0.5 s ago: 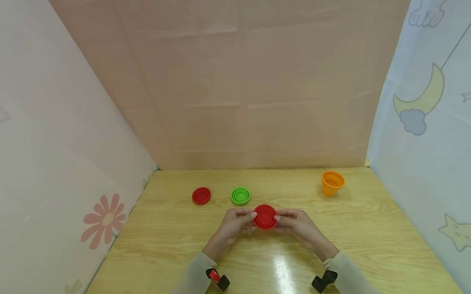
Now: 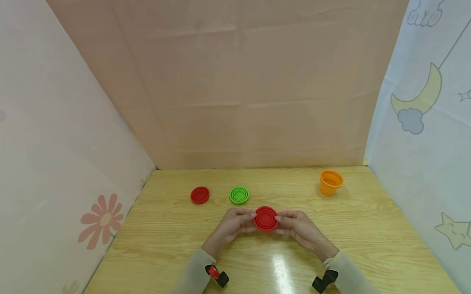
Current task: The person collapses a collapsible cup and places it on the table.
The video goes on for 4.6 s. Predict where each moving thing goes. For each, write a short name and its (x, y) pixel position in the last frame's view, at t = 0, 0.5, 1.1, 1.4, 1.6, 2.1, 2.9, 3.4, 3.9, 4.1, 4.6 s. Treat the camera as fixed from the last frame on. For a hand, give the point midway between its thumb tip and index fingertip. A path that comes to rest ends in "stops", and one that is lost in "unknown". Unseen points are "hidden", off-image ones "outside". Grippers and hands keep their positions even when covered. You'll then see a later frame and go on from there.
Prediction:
red collapsible cup: (266, 218) (266, 220) (273, 212) (279, 206) (281, 204) (284, 199) stops
left hand: (261, 217) (262, 220) (269, 210) (275, 206) (277, 204) (281, 199) (278, 195) (276, 196) (289, 186) (302, 184) (322, 185)
right hand: (278, 221) (278, 222) (286, 214) (291, 207) (294, 204) (297, 198) (294, 195) (294, 197) (303, 192) (314, 186) (354, 181)

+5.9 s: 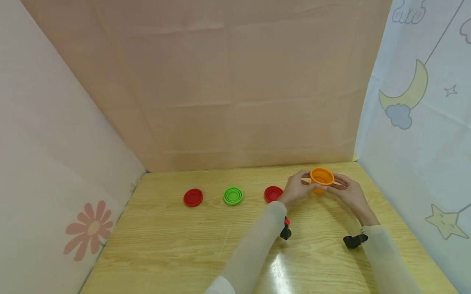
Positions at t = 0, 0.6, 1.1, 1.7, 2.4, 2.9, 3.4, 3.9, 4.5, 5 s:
orange collapsible cup: (321, 180) (305, 182) (278, 196) (259, 215) (254, 217) (254, 219) (257, 220) (258, 221) (257, 220) (254, 215)
left hand: (323, 180) (305, 181) (276, 196) (257, 216) (251, 218) (251, 218) (251, 215) stops
right hand: (333, 181) (315, 183) (289, 199) (270, 218) (265, 220) (261, 221) (265, 218) (265, 219) (270, 211) (267, 214)

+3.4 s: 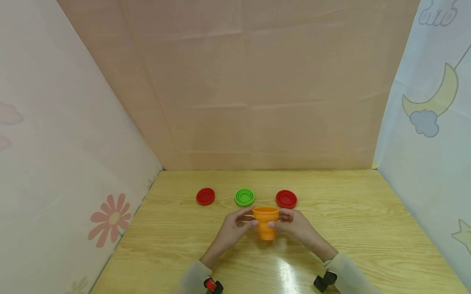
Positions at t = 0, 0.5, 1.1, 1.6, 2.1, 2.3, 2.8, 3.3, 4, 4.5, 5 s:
left hand: (261, 217) (263, 217) (264, 219) (262, 217) (263, 222) (264, 223) (265, 221) (265, 223) (266, 225) (267, 231) (266, 224)
right hand: (275, 222) (275, 222) (281, 215) (277, 217) (277, 219) (277, 220) (276, 222) (275, 227) (277, 229) (277, 232) (277, 223)

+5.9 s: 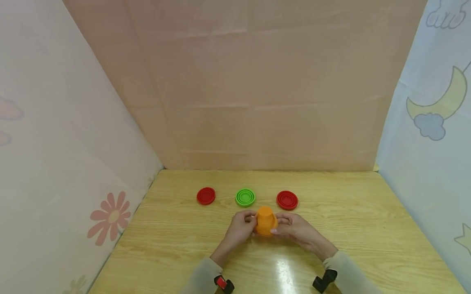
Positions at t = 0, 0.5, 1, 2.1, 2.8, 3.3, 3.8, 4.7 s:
left hand: (263, 220) (268, 223) (268, 225) (267, 223) (268, 223) (268, 229) (266, 224) (269, 229)
right hand: (275, 228) (278, 223) (278, 222) (274, 225) (276, 226) (279, 226) (282, 220) (278, 227)

